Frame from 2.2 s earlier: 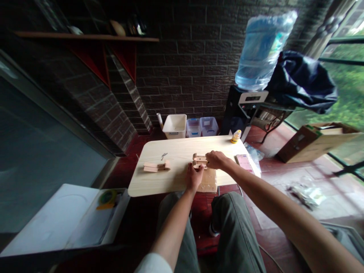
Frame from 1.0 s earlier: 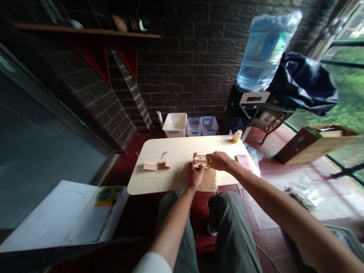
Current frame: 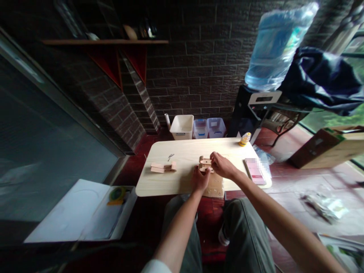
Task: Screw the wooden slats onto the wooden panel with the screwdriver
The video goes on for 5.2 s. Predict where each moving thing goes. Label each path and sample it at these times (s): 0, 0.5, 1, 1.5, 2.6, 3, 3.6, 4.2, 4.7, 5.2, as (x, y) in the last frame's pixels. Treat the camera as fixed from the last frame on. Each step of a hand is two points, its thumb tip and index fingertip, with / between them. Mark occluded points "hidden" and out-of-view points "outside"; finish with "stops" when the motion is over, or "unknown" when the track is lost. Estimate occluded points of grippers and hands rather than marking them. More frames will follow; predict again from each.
right hand: (212, 163)/(210, 160) (216, 163)/(210, 157) (218, 165)/(212, 159) (216, 165)/(214, 159) (219, 167)/(217, 158) (219, 166)/(215, 157) (216, 166)/(214, 161) (220, 164)/(216, 158) (221, 166)/(216, 160) (214, 167)/(212, 162)

